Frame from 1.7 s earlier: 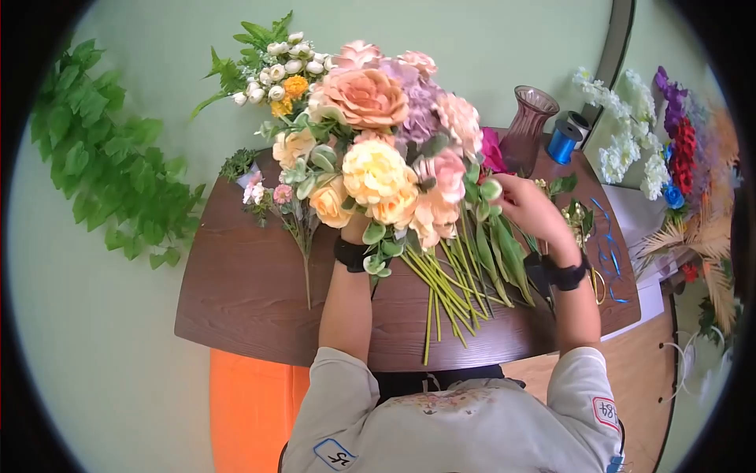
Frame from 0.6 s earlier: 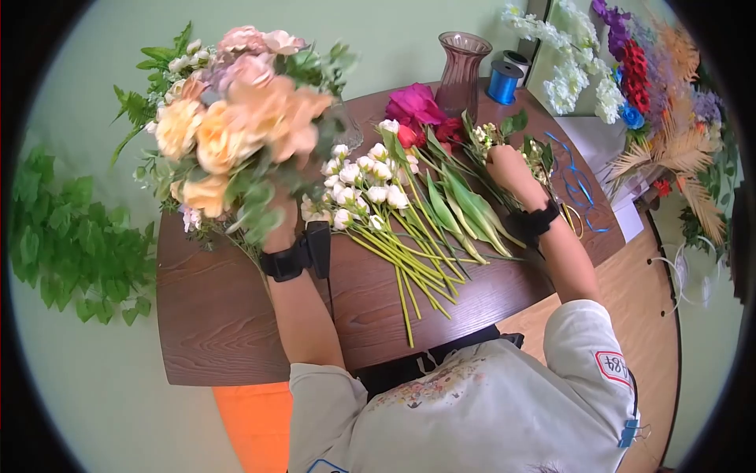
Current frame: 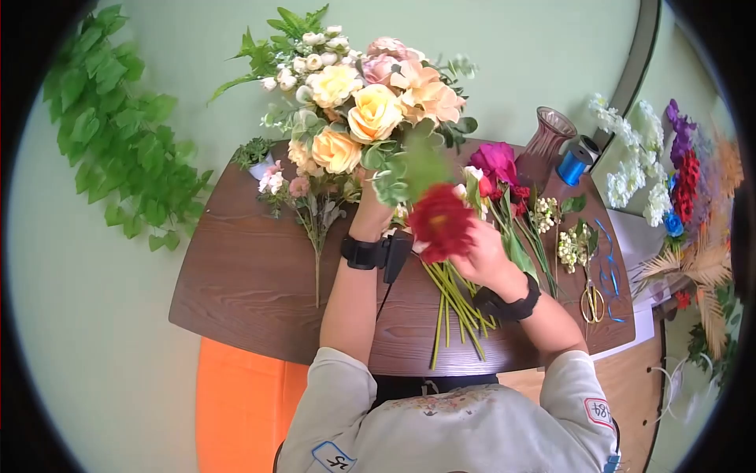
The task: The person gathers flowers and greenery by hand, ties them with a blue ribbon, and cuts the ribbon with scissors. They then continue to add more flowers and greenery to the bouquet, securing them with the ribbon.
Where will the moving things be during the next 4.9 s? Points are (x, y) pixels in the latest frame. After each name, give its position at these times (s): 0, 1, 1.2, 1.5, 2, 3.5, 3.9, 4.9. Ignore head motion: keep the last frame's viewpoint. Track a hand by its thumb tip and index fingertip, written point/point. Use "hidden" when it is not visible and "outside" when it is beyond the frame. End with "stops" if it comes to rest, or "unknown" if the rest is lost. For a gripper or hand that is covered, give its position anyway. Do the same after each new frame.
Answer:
mixed pastel flower bouquet: (372, 112) (341, 115) (334, 113) (314, 118) (342, 130) (328, 110) (354, 111) (368, 109)
dark red flower stem: (442, 222) (393, 123) (415, 119) (468, 83) (487, 73) (461, 106) (425, 140) (373, 164)
left hand: (393, 170)/(403, 161) (383, 170)/(389, 166) (380, 160)/(385, 165) (371, 154)/(365, 180) (385, 190)/(378, 169) (390, 156)/(383, 146) (417, 181)/(411, 153) (409, 154)/(404, 167)
right hand: (445, 231)/(445, 223) (405, 203)/(404, 197) (407, 199)/(407, 192) (432, 184)/(429, 175) (459, 179)/(470, 175) (433, 183)/(435, 185) (408, 194)/(414, 189) (475, 206)/(487, 208)

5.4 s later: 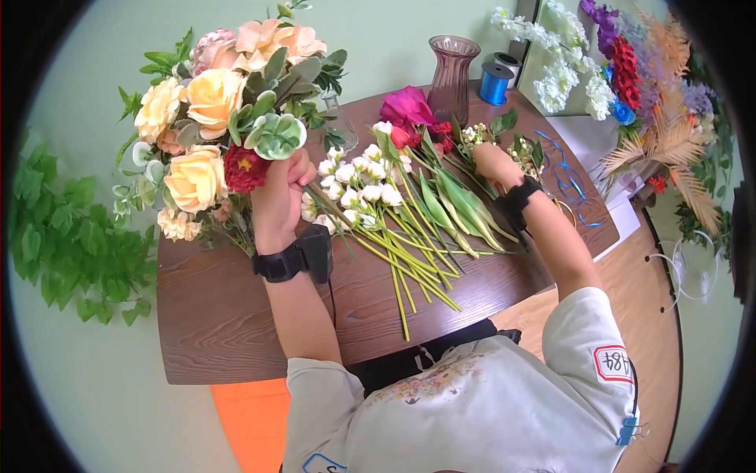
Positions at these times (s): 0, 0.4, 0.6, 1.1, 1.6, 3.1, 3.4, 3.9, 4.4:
mixed pastel flower bouquet: (230, 118) (225, 117) (221, 118) (216, 122) (230, 116) (319, 102) (322, 101) (322, 97) (301, 106)
dark red flower stem: (246, 168) (255, 136) (264, 112) (266, 101) (283, 100) (352, 154) (382, 140) (389, 135) (400, 120)
dark red flower stem: hidden hidden (450, 63) (257, 147) (268, 147) (322, 183) (346, 172) (361, 168) (371, 158)
left hand: (287, 136)/(295, 143) (299, 143)/(289, 129) (298, 150)/(289, 129) (272, 172)/(281, 126) (313, 166)/(297, 130) (342, 177)/(329, 144) (359, 162)/(349, 140) (371, 165)/(365, 153) (359, 154)/(358, 163)
right hand: (480, 168)/(485, 167) (483, 124)/(488, 122) (433, 129)/(437, 121) (315, 184)/(327, 175) (316, 184)/(327, 171) (357, 155)/(344, 135) (356, 154)/(343, 132) (350, 157)/(336, 132) (339, 164)/(321, 132)

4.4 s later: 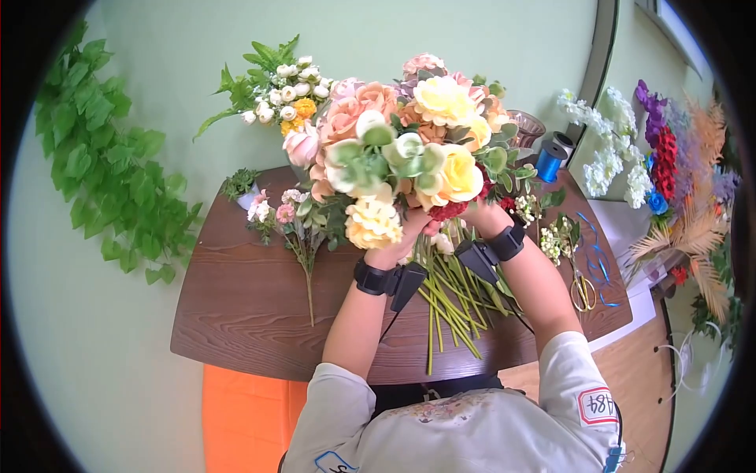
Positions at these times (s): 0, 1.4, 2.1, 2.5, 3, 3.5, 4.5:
mixed pastel flower bouquet: (402, 148) (408, 132) (381, 131) (364, 134) stops
dark red flower stem: (478, 183) (445, 178) (389, 179) (375, 170) (374, 162) (376, 160) (396, 162)
dark red flower stem: (448, 208) (415, 187) (372, 200) (361, 192) (361, 183) (364, 183) (382, 186)
left hand: (439, 202)/(437, 209) (421, 187)/(420, 195) (398, 196)/(403, 192) (403, 181)/(394, 201) (406, 181)/(385, 201) (406, 180)/(388, 200) (404, 181)/(386, 207)
right hand: (421, 206)/(414, 175) (410, 180)/(405, 162) (398, 198)/(395, 177) (514, 211)/(509, 205) (544, 247)/(543, 251) (543, 242)/(544, 247) (478, 220)/(480, 217)

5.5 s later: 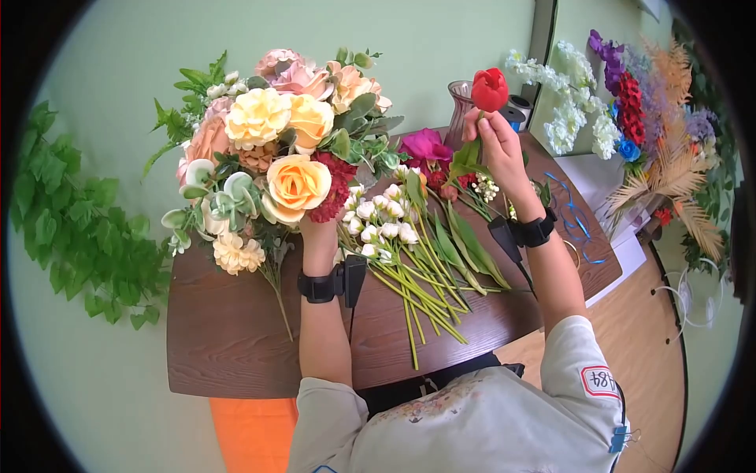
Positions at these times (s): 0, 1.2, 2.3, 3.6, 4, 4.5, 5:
mixed pastel flower bouquet: (283, 148) (296, 150) (277, 150) (287, 142) (319, 133) (326, 126) (354, 126)
dark red flower stem: (337, 173) (355, 175) (287, 190) (306, 182) (341, 175) (382, 169) (418, 165)
dark red flower stem: (327, 201) (342, 204) (284, 208) (300, 206) (297, 199) (301, 182) (392, 176)
red tulip: (489, 90) (429, 174) (446, 175) (446, 175) (446, 175) (446, 175) hidden
blue ribbon piece: (568, 222) (568, 222) (568, 222) (432, 129) (404, 153) (372, 182) (317, 224)
left hand: (323, 188)/(325, 202) (333, 191)/(334, 196) (333, 177)/(324, 204) (345, 181)/(337, 206) (362, 177)/(364, 184) (356, 170)/(361, 179) (383, 193)/(368, 172)
right hand: (481, 121)/(465, 120) (435, 185)/(437, 187) (484, 175)/(482, 172) (442, 128)/(444, 132) (357, 163)/(360, 159) (366, 195)/(360, 188) (367, 185)/(358, 171)

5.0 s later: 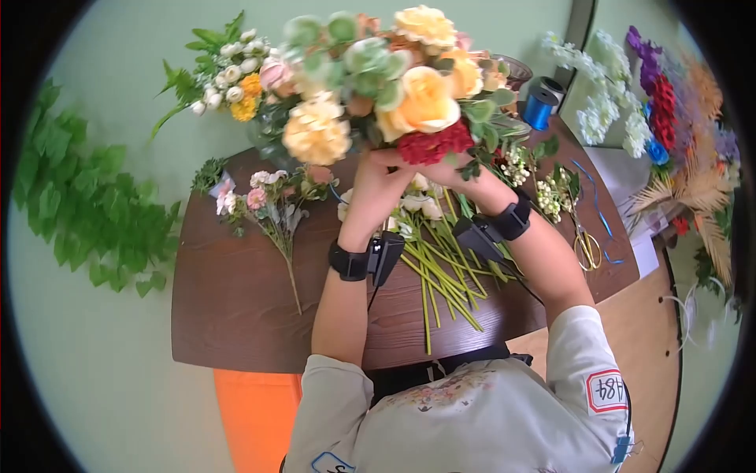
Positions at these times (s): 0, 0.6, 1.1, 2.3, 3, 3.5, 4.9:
mixed pastel flower bouquet: (384, 89) (422, 46) (376, 82) (338, 137) (297, 138) (293, 143) (307, 137)
dark red flower stem: (452, 137) (457, 66) hidden hidden hidden hidden hidden
dark red flower stem: (423, 147) (435, 72) (453, 99) hidden (367, 124) (361, 126) (379, 127)
blue ribbon piece: (337, 193) (387, 112) (429, 154) hidden (384, 181) (378, 183) (380, 174)
left hand: (411, 164)/(396, 140) (345, 161)/(342, 116) (389, 161)/(396, 165) (353, 174)/(359, 161) (366, 145)/(374, 142) (349, 136)/(363, 136) (354, 160)/(365, 160)
right hand: (394, 154)/(385, 138) (421, 112)/(432, 123) (403, 147)/(407, 155) (391, 178)/(392, 170) (415, 222)/(412, 217) (398, 189)/(395, 168) (396, 178)/(397, 166)

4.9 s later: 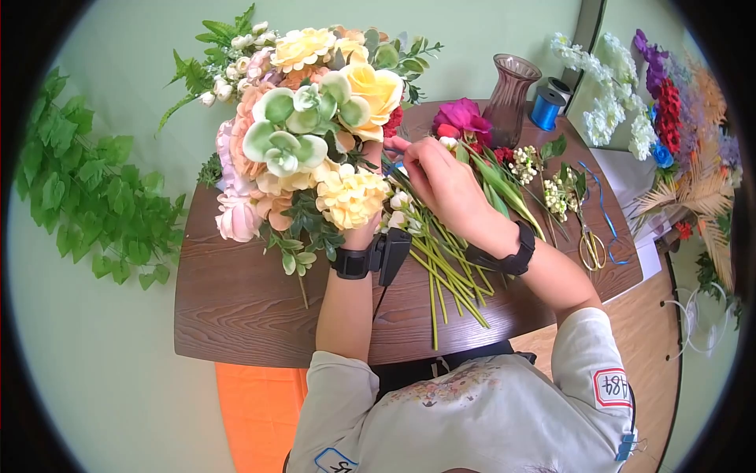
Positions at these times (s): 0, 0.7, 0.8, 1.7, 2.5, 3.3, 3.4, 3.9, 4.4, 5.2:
mixed pastel flower bouquet: (319, 130) (328, 121) (325, 120) (321, 123) (339, 128) (342, 126) (335, 119) (351, 122) (347, 128) (369, 136)
dark red flower stem: (391, 122) (406, 121) (404, 120) (397, 124) (415, 128) (418, 130) (411, 119) (422, 148) hidden hidden
blue ribbon piece: (393, 167) (407, 154) (404, 151) (410, 152) (411, 159) (414, 157) (410, 151) (422, 173) (437, 167) hidden
left hand: (366, 153)/(376, 154) (393, 142)/(405, 142) (394, 141)/(405, 141) (391, 143)/(393, 131) (401, 151)/(408, 140) (405, 151)/(408, 138) (398, 141)/(404, 132) (391, 151)/(399, 160) (376, 151)/(389, 153) (403, 148)/(412, 144)
right hand: (409, 172)/(410, 160) (411, 156)/(411, 136) (410, 151)/(413, 134) (408, 150)/(418, 134) (423, 135)/(418, 138) (418, 132)/(411, 130) (418, 136)/(411, 132) (450, 164)/(441, 156) (480, 148)/(489, 144) (442, 167)/(440, 160)

